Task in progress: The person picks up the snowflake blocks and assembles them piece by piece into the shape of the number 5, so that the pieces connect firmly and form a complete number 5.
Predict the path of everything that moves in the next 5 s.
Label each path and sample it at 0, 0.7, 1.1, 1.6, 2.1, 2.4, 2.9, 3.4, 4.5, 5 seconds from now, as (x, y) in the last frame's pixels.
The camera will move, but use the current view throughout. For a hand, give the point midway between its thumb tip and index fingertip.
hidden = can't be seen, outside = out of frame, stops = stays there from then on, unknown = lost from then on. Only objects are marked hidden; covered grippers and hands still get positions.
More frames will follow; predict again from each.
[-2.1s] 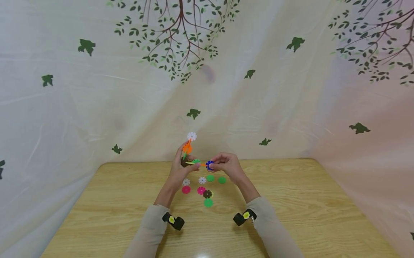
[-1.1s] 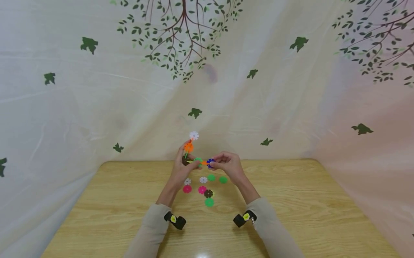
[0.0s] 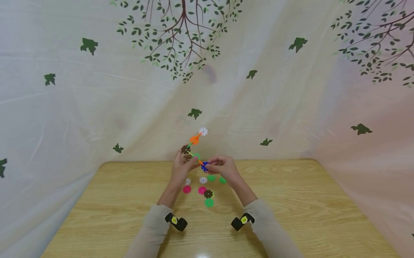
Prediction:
blue snowflake block: (205, 166) (198, 171) (196, 170) (195, 172) (195, 173) (196, 172) (196, 173) (195, 172) stops
brown snowflake block: (208, 193) (208, 193) (208, 193) (207, 193) (208, 194) (210, 193) (210, 183) (206, 167) (200, 170) (199, 172)
right hand: (207, 166) (201, 175) (208, 190) (208, 194) (208, 194) (211, 193) (211, 183) (207, 167) (198, 170) (197, 173)

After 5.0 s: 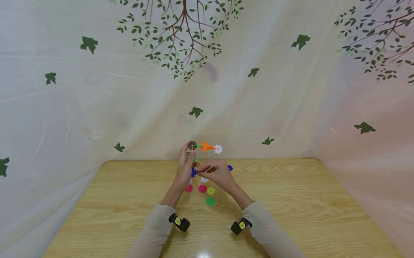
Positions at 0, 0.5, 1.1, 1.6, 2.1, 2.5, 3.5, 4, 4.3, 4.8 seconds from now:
yellow snowflake block: (211, 191) (211, 191) (211, 191) (211, 191) (211, 191) (211, 191) (211, 191) (212, 190) (211, 179) (208, 170)
right hand: (198, 172) (198, 173) (200, 172) (201, 171) (208, 181) (211, 189) (212, 190) (213, 189) (211, 178) (209, 169)

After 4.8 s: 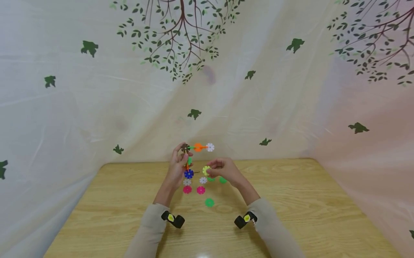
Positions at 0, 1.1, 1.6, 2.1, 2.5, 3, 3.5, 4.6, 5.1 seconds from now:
blue snowflake block: (189, 174) (191, 175) (191, 174) (192, 173) (191, 173) (190, 172) (194, 170) (199, 175) (194, 170)
yellow snowflake block: (206, 171) (204, 173) (204, 171) (205, 170) (202, 170) (200, 171) (206, 167) (208, 164) (202, 157)
left hand: (186, 148) (189, 149) (188, 148) (189, 148) (190, 148) (188, 147) (193, 149) (208, 165) (200, 158)
right hand: (207, 169) (204, 171) (204, 170) (205, 168) (202, 168) (201, 168) (206, 164) (210, 161) (212, 163)

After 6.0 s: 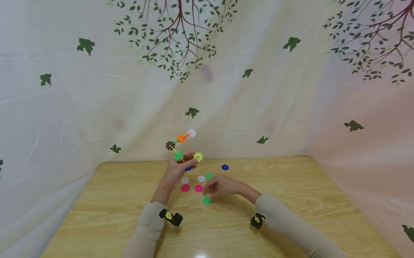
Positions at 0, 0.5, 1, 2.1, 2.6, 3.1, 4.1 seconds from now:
green snowflake block: (208, 201) (207, 200) (209, 196) (208, 167) (207, 165) stops
right hand: (207, 196) (207, 200) (209, 197) (209, 166) stops

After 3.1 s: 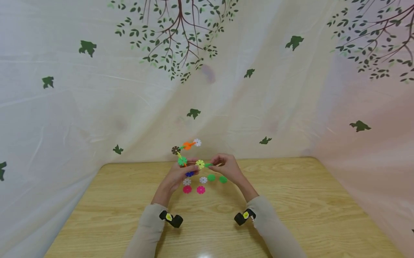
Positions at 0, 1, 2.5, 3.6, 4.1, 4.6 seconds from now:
multicolored snowflake block assembly: (182, 161) (182, 159) (182, 173) (182, 204) (184, 202) (181, 200)
blue snowflake block: (190, 174) hidden (192, 182) (195, 205) (197, 201) (194, 198)
brown snowflake block: hidden hidden (197, 176) (196, 197) (196, 194) (194, 191)
yellow snowflake block: (200, 164) (199, 161) (201, 170) (197, 191) (197, 189) (195, 187)
green snowflake block: (208, 165) (206, 163) (208, 171) (201, 188) (201, 184) (198, 180)
left hand: (198, 163) (200, 160) (183, 161) (191, 175) (202, 182) (198, 180)
right hand: (210, 165) (209, 164) (209, 171) (203, 186) (203, 182) (204, 187)

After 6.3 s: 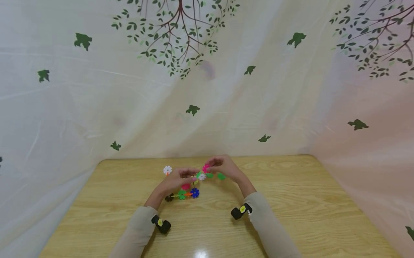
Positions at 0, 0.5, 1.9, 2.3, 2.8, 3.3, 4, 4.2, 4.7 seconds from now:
pink snowflake block: (206, 168) (205, 168) (203, 169) (203, 169) (202, 168) (202, 169) (199, 171) stops
right hand: (207, 168) (205, 168) (204, 168) (204, 168) (203, 168) (202, 168) (216, 170) (221, 172) (222, 176)

